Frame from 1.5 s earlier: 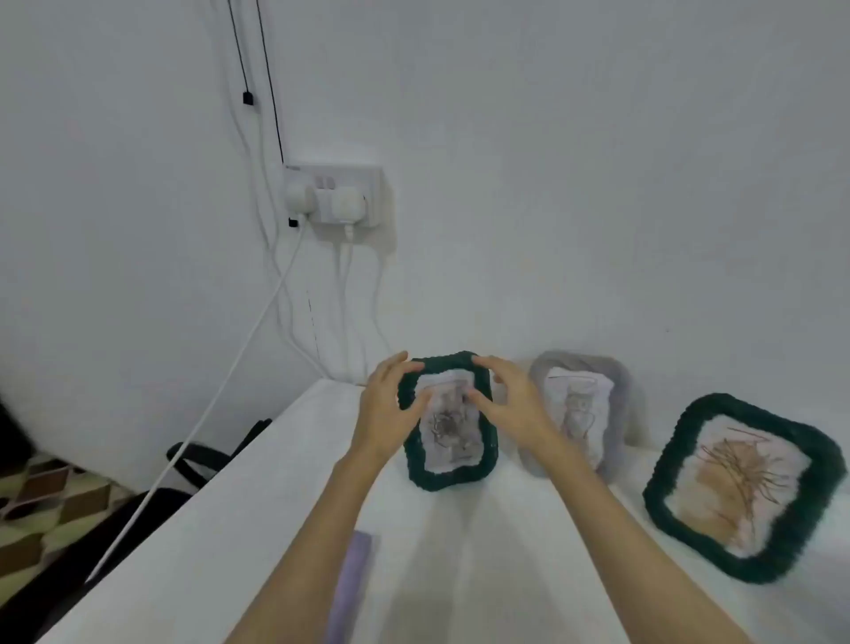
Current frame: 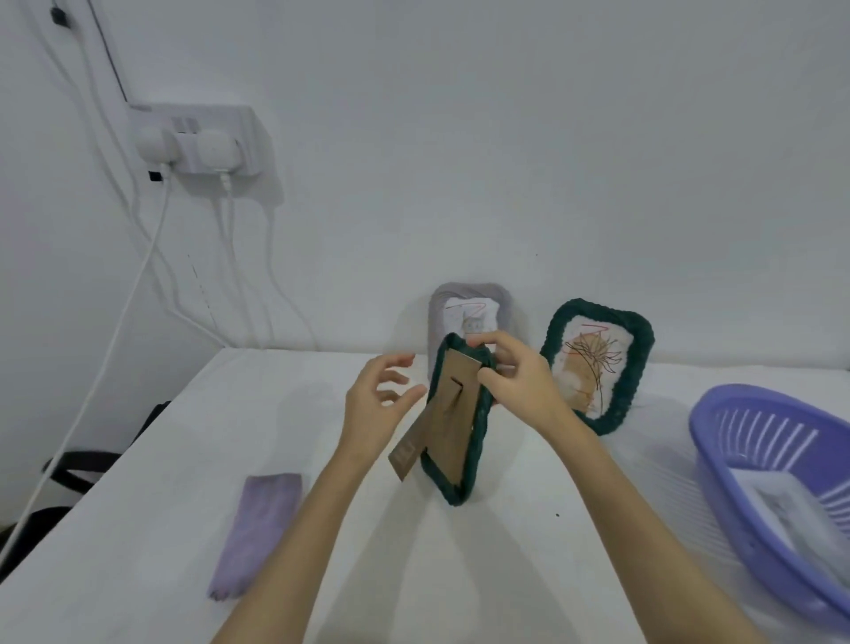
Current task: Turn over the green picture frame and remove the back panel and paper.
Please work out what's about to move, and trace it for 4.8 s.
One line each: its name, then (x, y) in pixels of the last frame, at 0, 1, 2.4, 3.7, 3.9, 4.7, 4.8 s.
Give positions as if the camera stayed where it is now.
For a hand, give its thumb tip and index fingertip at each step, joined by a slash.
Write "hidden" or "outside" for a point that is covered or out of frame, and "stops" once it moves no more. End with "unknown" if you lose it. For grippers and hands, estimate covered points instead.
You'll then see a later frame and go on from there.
green picture frame: (458, 420) (491, 516) (490, 515) (484, 503) stops
brown cardboard back panel: (452, 416) (487, 514) (486, 510) (481, 499) (482, 502) (447, 468) (408, 472)
left hand: (425, 386)/(415, 356) (472, 485)/(440, 443) (481, 598)/(462, 518) (464, 519)/(454, 503) (492, 559)/(472, 506) (438, 537)/(421, 468) (404, 531)/(388, 465)
right hand: (476, 369)/(464, 343) (504, 460)/(514, 435) (507, 620)/(511, 533) (512, 541)/(515, 517) (505, 562)/(500, 518) (512, 526)/(514, 484) (506, 531)/(508, 494)

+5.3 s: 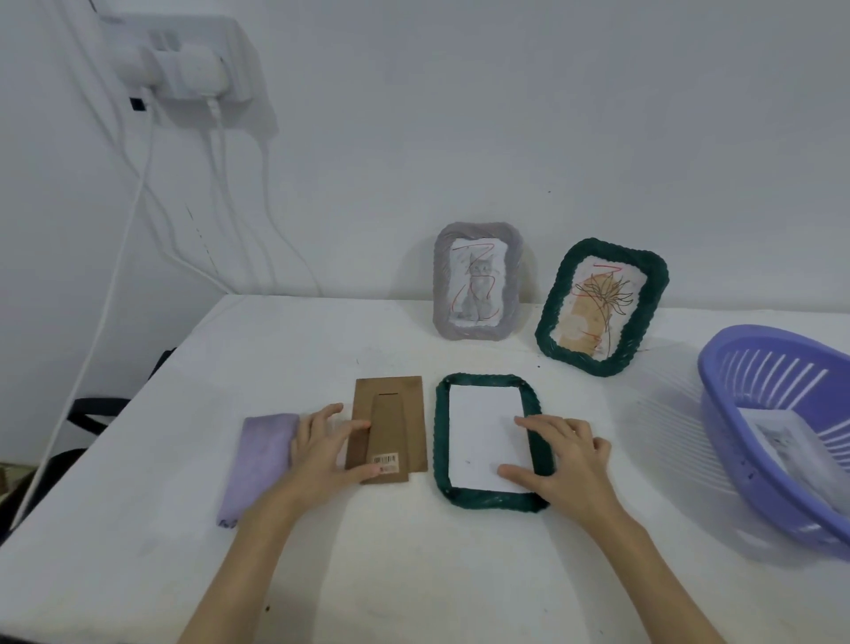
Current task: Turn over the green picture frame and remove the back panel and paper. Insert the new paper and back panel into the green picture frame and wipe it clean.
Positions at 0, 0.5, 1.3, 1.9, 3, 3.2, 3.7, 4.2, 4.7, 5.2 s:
paper with gray picture and white back: (487, 438) (493, 434) (563, 411) (720, 449) stops
paper with gray cat picture and white back: (801, 455) (801, 455) (801, 455) hidden (801, 431) (821, 421) (807, 394) (640, 365) (499, 421) (488, 438)
left hand: (382, 467)/(373, 418) (477, 474)/(455, 402) (549, 428)/(548, 376) (692, 472)/(670, 415) (816, 450)/(758, 368) (827, 445)/(759, 367) (782, 391)/(741, 315) (588, 369)/(598, 341) (477, 445)/(473, 397) (468, 470)/(456, 406)
right hand: (498, 468)/(510, 420) (512, 429)/(515, 399) (631, 401)/(630, 370) (771, 410)/(775, 372) (844, 435)/(839, 377) outside (821, 393)/(801, 365) (663, 395)/(655, 348) (527, 457)/(518, 408) (516, 465)/(514, 426)

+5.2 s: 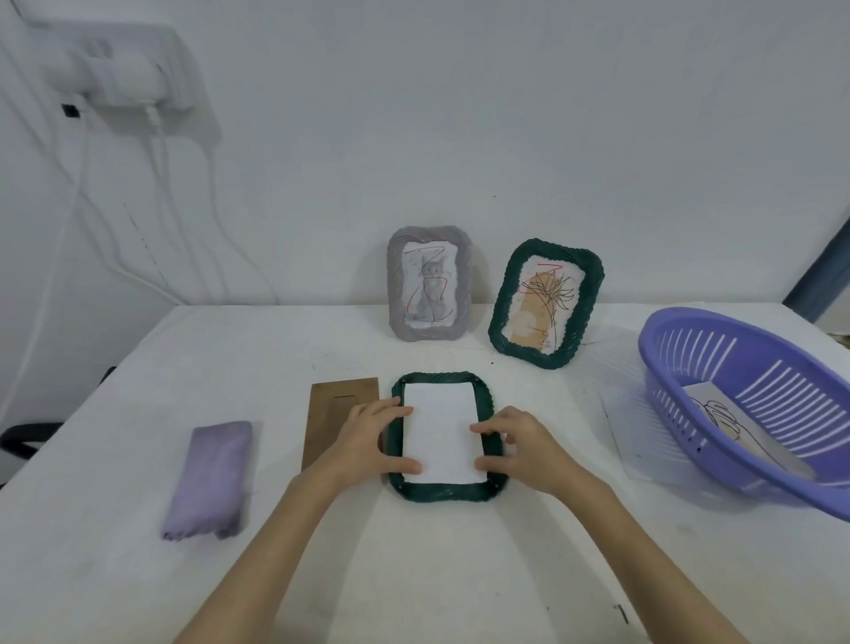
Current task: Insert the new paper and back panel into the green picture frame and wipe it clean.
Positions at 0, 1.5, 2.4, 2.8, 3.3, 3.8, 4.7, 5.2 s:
paper with gray cat picture and white back: (442, 433) (452, 432) (456, 428) (456, 424) (458, 423) (452, 423) (448, 426) (442, 428)
left hand: (423, 465)/(412, 404) (434, 448)/(419, 397) (442, 438)/(430, 390) (426, 433)/(430, 387) (432, 422)/(429, 377) (429, 417)/(430, 377) (421, 421)/(425, 380) (423, 424)/(418, 387)
right hand: (470, 457)/(468, 420) (468, 437)/(475, 400) (475, 437)/(483, 393) (480, 423)/(491, 382) (491, 413)/(493, 388) (484, 413)/(492, 387) (478, 421)/(486, 387) (473, 419)/(477, 385)

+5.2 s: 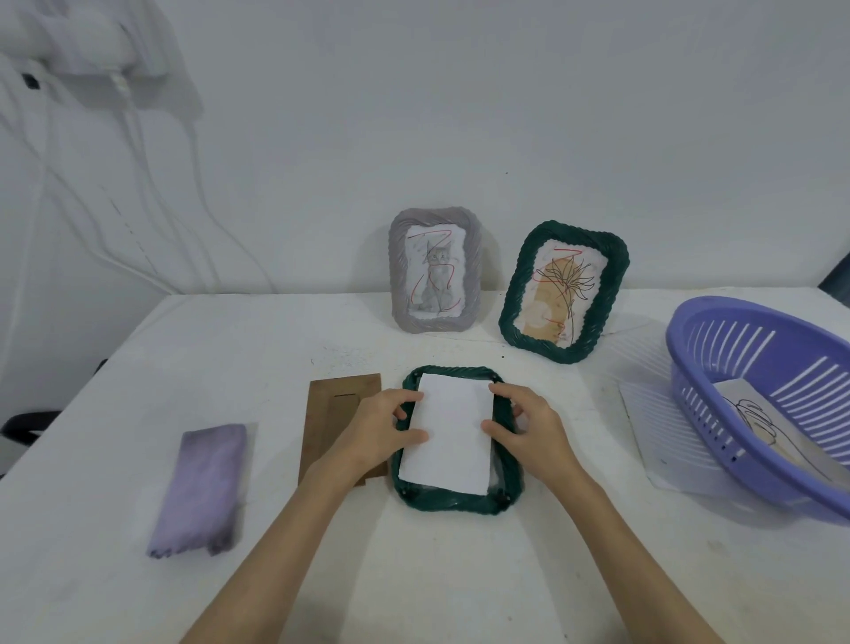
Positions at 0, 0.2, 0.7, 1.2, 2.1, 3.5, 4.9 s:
brown cardboard back panel: (340, 425) (340, 425) (340, 425) (340, 425) (340, 425) (337, 393) (456, 435)
left hand: (429, 427)/(424, 385) (432, 433)/(424, 394) (436, 435)/(423, 389) (445, 454)/(428, 391) (437, 458)/(426, 392) (357, 398)/(313, 377) (431, 446)/(434, 403)
right hand: (483, 420)/(487, 384) (479, 423)/(484, 388) (477, 414)/(481, 388) (465, 431)/(480, 400) (467, 438)/(483, 414) (478, 415)/(485, 377) (483, 467)/(483, 416)

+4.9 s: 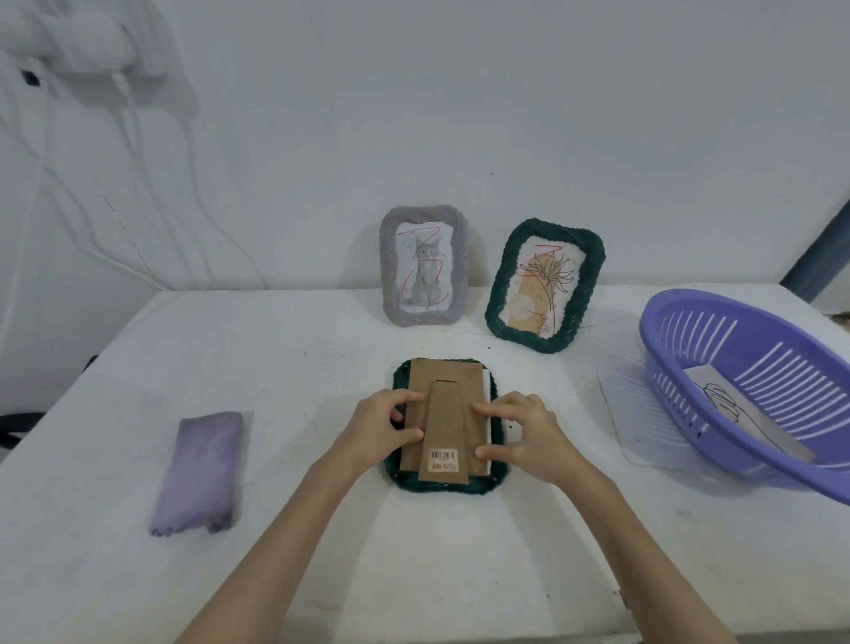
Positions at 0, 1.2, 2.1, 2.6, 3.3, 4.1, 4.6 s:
left hand: (421, 429)/(424, 389) (419, 433)/(414, 386) (407, 455)/(409, 404) (409, 446)/(412, 403) (434, 427)/(425, 401) (429, 436)/(408, 382) (442, 455)/(416, 384)
right hand: (471, 447)/(471, 400) (472, 413)/(475, 374) (462, 411)/(468, 382) (462, 410)/(464, 380) (463, 409)/(463, 387) (466, 404)/(479, 372) (466, 404)/(465, 381)

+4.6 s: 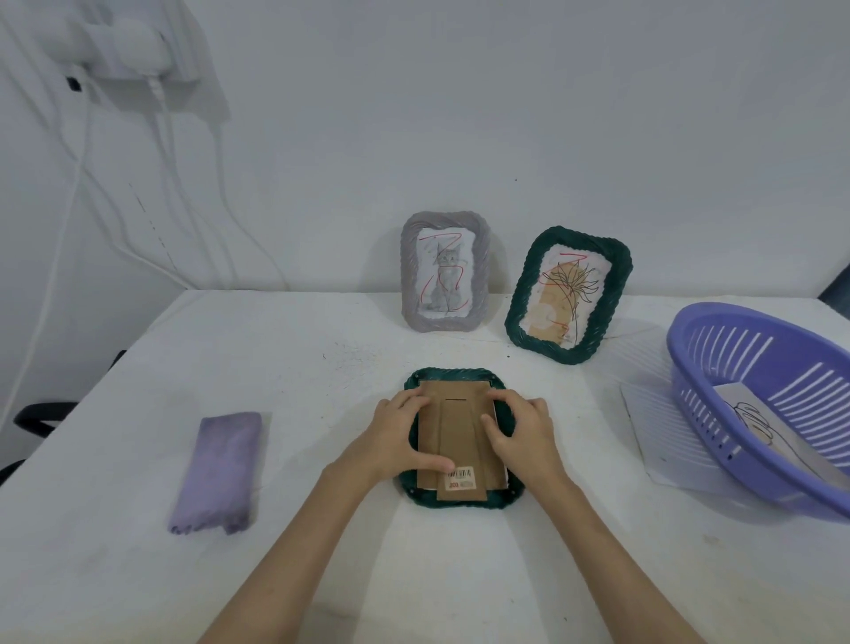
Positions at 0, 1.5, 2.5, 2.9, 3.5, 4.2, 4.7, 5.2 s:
green picture frame: (461, 438) (459, 438) (458, 428) (455, 418) stops
brown cardboard back panel: (458, 437) (459, 436) (455, 429) (452, 416) stops
left hand: (458, 466)/(433, 391) (429, 393)/(429, 375) (458, 441)/(420, 395) (468, 481)/(428, 401) (468, 472)/(461, 432) (466, 471)/(460, 434) (423, 426)/(436, 409) (427, 469)/(426, 436)
right hand: (483, 414)/(483, 390) (484, 390)/(478, 379) (484, 430)/(486, 405) (485, 456)/(484, 416) (495, 460)/(487, 445) (489, 459)/(492, 459) (457, 456)/(455, 426) (454, 455)/(455, 430)

